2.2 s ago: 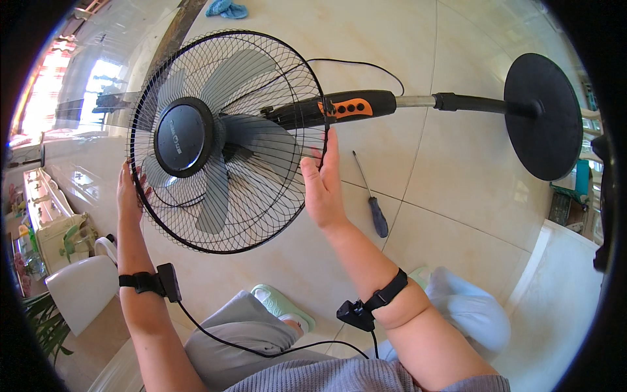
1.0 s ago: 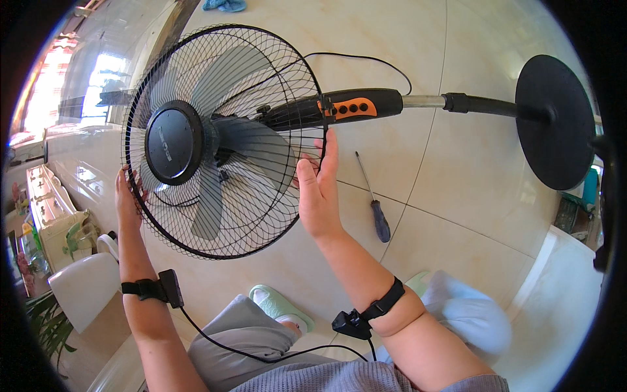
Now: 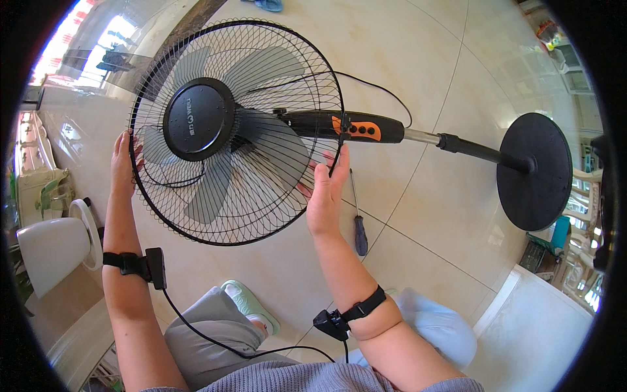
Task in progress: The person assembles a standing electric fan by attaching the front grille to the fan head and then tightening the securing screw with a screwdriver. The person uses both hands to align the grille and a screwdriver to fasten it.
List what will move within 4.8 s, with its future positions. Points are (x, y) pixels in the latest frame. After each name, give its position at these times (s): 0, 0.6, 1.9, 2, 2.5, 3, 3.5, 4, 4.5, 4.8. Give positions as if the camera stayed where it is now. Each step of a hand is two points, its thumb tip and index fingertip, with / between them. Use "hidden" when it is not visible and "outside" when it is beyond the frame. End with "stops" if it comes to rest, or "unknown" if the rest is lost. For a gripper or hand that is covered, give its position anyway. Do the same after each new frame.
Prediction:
screwdriver with dark blue handle: (358, 220) (358, 220) (358, 220) (358, 220) (358, 220) (358, 220) (358, 220) (383, 223) (363, 216) (355, 216)
round black wire front fan grille: (230, 129) (230, 129) (231, 129) (231, 130) (231, 129) (231, 129) (232, 128) (232, 128) (226, 128) (218, 126)
left hand: (125, 133)/(131, 130) (124, 135)/(131, 132) (123, 140)/(131, 137) (123, 140)/(130, 137) (122, 141)/(129, 138) (122, 143)/(129, 138) (125, 128)/(116, 126) (170, 91)/(163, 66) (293, 85)/(289, 46) (334, 92)/(340, 77)
right hand: (322, 166)/(342, 149) (321, 161)/(341, 144) (323, 155)/(341, 140) (324, 155)/(341, 139) (321, 157)/(339, 137) (321, 159)/(338, 141) (356, 202)/(376, 194) (392, 209)/(388, 213) (346, 216)/(351, 208) (335, 231)/(340, 219)

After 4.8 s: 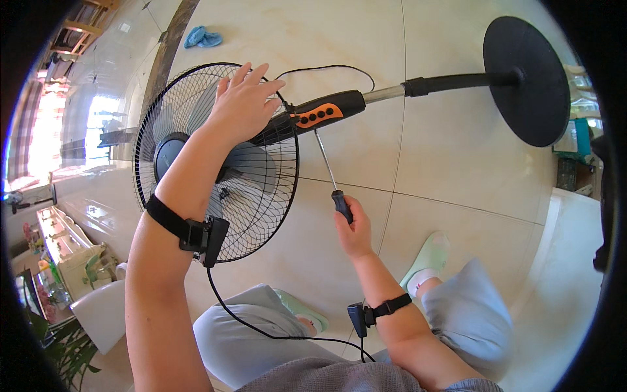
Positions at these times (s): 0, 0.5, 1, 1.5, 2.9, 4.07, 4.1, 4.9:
screwdriver with dark blue handle: (337, 193) (327, 186) (325, 188) (324, 184) stops
left hand: (274, 98)/(277, 82) (272, 98)/(278, 96) stops
right hand: (336, 213)/(339, 201) (325, 214)/(329, 198) (326, 214)/(328, 200) (324, 210)/(330, 196) (341, 199)/(326, 202) (339, 195)/(326, 202) (340, 195)/(327, 203) (340, 194)/(327, 198)

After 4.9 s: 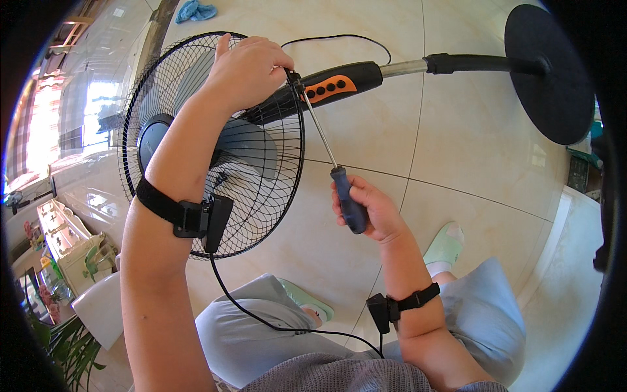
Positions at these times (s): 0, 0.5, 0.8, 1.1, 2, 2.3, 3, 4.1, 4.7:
screwdriver with dark blue handle: (338, 171) (333, 171) (338, 168) (343, 164) (355, 160) (353, 160) (351, 158) (344, 161) (352, 155)
round black wire front fan grille: (204, 144) (204, 146) (202, 147) (202, 147) (219, 138) stops
left hand: (273, 67)/(279, 67) (275, 68)/(283, 67) (273, 68)/(282, 64) (279, 65)/(283, 52) (126, 179)/(140, 175) stops
right hand: (353, 180)/(337, 184) (350, 182)/(332, 189) (354, 178)/(337, 183) (358, 178)/(344, 177) (366, 173)/(355, 171) (369, 169)/(350, 177) (366, 170)/(352, 176) (361, 173)/(344, 186) (373, 166)/(354, 174)

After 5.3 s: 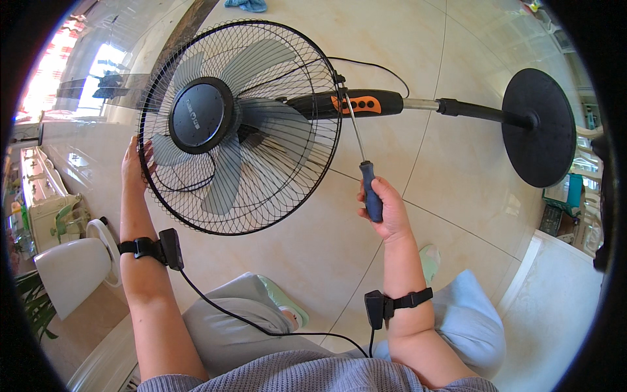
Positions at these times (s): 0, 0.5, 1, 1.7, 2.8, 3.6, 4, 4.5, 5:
left hand: (135, 136)/(145, 141) (135, 137)/(145, 141) (135, 137)/(144, 141) (135, 138)/(145, 141) (135, 139)/(143, 141) (138, 138)/(146, 140) (195, 94)/(170, 71) (278, 127)/(259, 78) unknown

